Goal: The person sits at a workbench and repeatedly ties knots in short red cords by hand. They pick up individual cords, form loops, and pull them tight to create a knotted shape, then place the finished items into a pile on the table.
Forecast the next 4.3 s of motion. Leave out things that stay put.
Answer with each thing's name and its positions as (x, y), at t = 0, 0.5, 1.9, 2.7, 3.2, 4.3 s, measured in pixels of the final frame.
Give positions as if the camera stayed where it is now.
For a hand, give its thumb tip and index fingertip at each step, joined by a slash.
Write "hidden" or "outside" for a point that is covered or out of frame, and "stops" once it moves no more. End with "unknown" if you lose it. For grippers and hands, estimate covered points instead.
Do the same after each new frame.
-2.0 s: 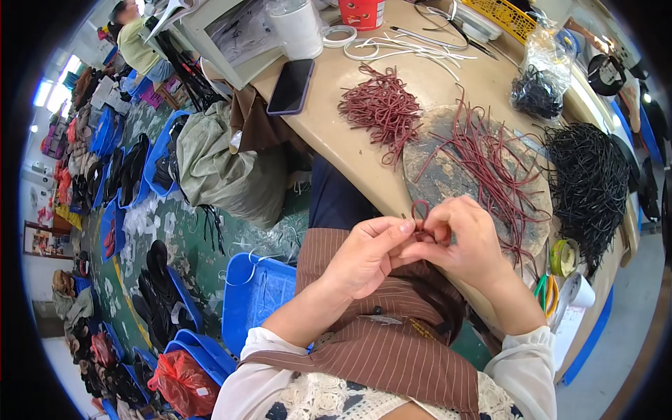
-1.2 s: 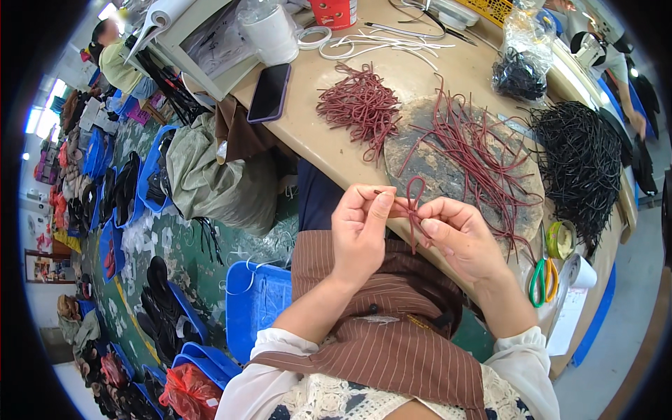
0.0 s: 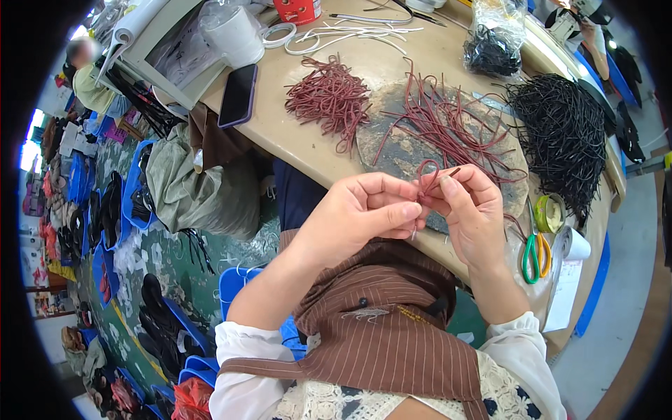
short red cord: (422, 191) (422, 200) (422, 229) hidden hidden hidden
short red cord: hidden hidden hidden (424, 119) (404, 166) (379, 159)
left hand: (412, 198)/(418, 198) (411, 213)/(414, 202) (422, 221)/(426, 229) (394, 149)/(401, 130) (398, 172)/(409, 170) (383, 161)/(393, 158)
right hand: (445, 183)/(442, 181) (428, 201)/(435, 174) (443, 212)/(433, 214) (430, 123)/(430, 119) (416, 163)/(408, 161) (395, 184)/(393, 151)

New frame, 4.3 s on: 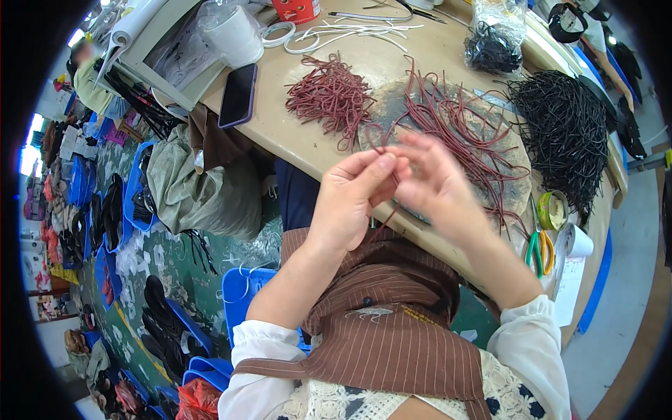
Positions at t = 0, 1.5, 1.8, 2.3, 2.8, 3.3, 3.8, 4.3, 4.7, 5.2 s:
short red cord: (382, 157) (426, 221) (422, 229) (409, 206) (409, 207) (409, 210) (410, 206) (411, 206) (418, 204) (410, 208)
left hand: (387, 160)/(396, 157) (419, 240)/(414, 195) (421, 242)/(384, 162) (403, 215)/(408, 202) (394, 210)/(406, 204) (397, 214)/(409, 203) (397, 210)/(409, 195) (394, 208)/(410, 198) (399, 216)/(412, 208) (388, 199)/(397, 193)
right hand: (399, 183)/(396, 150) (462, 201)/(461, 198) (427, 223)/(424, 219) (414, 235)/(418, 229) (412, 223)/(423, 221) (416, 226)/(429, 221) (418, 222)/(425, 211) (413, 223)/(424, 214) (406, 231)/(430, 216) (414, 221)/(418, 218)

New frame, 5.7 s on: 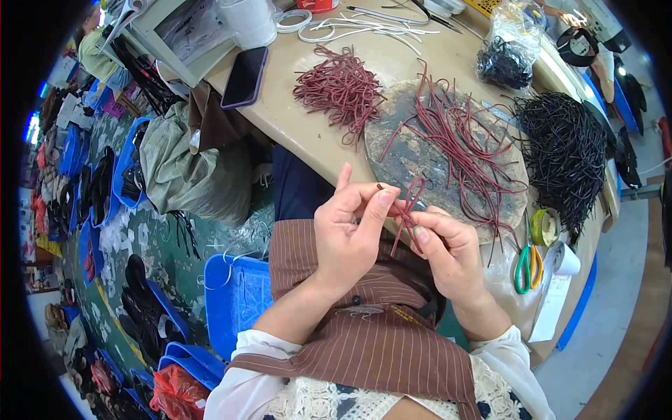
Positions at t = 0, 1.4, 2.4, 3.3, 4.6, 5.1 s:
short red cord: (404, 212) (431, 239) (424, 202) hidden hidden hidden
short red cord: (396, 131) (396, 131) (396, 131) (400, 123) (411, 160) (410, 172)
left hand: (386, 195)/(392, 194) (434, 234)/(438, 236) (407, 195)/(407, 199) (389, 132)/(388, 117) (388, 152)/(398, 145) (408, 168)/(415, 167)
right hand: (417, 230)/(407, 217) (462, 225)/(448, 218) (418, 208)/(429, 170) (411, 121)/(409, 113) (420, 144)/(413, 139) (415, 159)/(415, 138)

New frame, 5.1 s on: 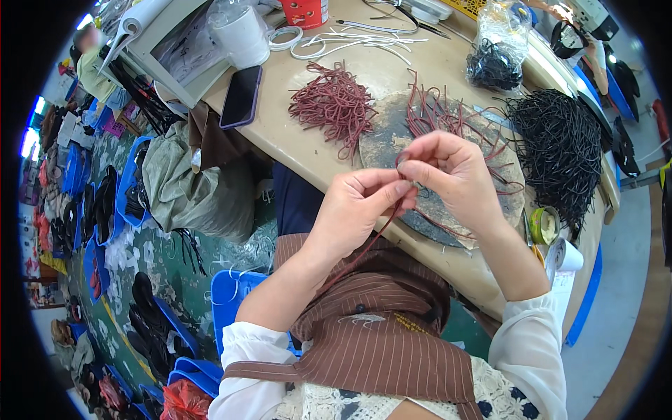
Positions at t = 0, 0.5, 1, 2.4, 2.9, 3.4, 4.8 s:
short red cord: (403, 184) (401, 215) (415, 211) (409, 215) (408, 213) (410, 220) (424, 230)
left hand: (401, 181)/(409, 178) (395, 214)/(406, 217) (409, 227)/(408, 192) (394, 215)/(408, 216) (396, 204)/(412, 205) (391, 204)/(401, 204) (425, 223)/(430, 231)
right hand: (406, 171)/(407, 150) (441, 226)/(438, 218) (455, 207)/(454, 199) (409, 232)/(426, 225) (411, 227)/(424, 212) (421, 234)/(415, 228) (445, 218)/(435, 213)

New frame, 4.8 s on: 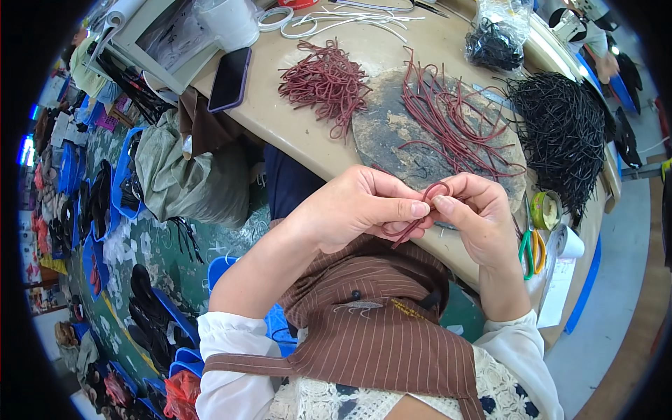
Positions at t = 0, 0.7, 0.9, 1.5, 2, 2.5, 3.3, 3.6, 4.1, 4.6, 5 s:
short red cord: (426, 146) (432, 145) (430, 140) (413, 169) (416, 176) (400, 197) (445, 240) (417, 203) (401, 191) (412, 195) (408, 185)
left hand: (423, 205)/(429, 213) (405, 146)/(414, 130) (409, 147)/(419, 130) (413, 163)/(427, 166) (418, 173)/(428, 177) (396, 193)/(410, 193) (439, 257)/(411, 151) (412, 219)/(412, 171) (391, 189)/(407, 190) (394, 191)/(420, 201) (394, 172)/(412, 174)
right hand: (445, 200)/(434, 193) (434, 150)/(439, 142) (445, 148)/(445, 139) (425, 145)/(421, 137) (420, 155)/(417, 145) (448, 214)/(443, 200) (439, 206)/(441, 195) (445, 249)/(436, 226) (407, 211)/(419, 211) (409, 213)/(429, 193) (418, 196)/(427, 179)

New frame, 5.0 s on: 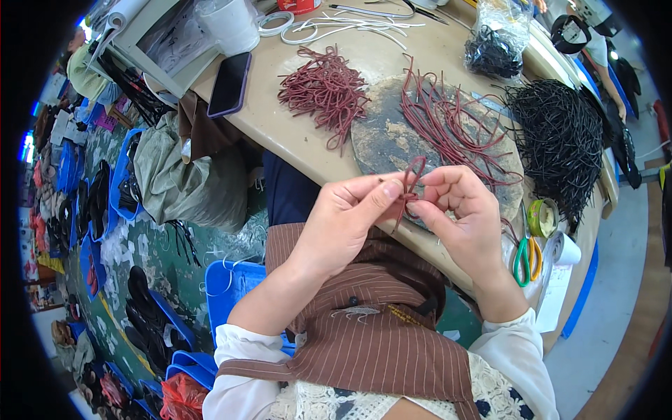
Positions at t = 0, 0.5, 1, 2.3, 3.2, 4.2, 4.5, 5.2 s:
short red cord: (406, 194) (404, 194) (418, 228) (432, 221) (424, 200) hidden hidden hidden
short red cord: hidden hidden hidden hidden hidden (400, 195) (407, 207) (409, 193)
left hand: (393, 182)/(410, 184) (381, 177)/(392, 173) (409, 213)/(419, 226) (428, 210)/(435, 217) (407, 198)/(410, 199) (369, 155)/(379, 138) (384, 207)/(398, 191) (408, 194)/(418, 193)
right hand: (416, 205)/(425, 189) (425, 211)/(413, 203) (442, 217)/(436, 204) (469, 204)/(461, 206) (438, 203)/(447, 190) (406, 196)/(414, 190) (416, 223)/(417, 214) (423, 179)/(424, 156)

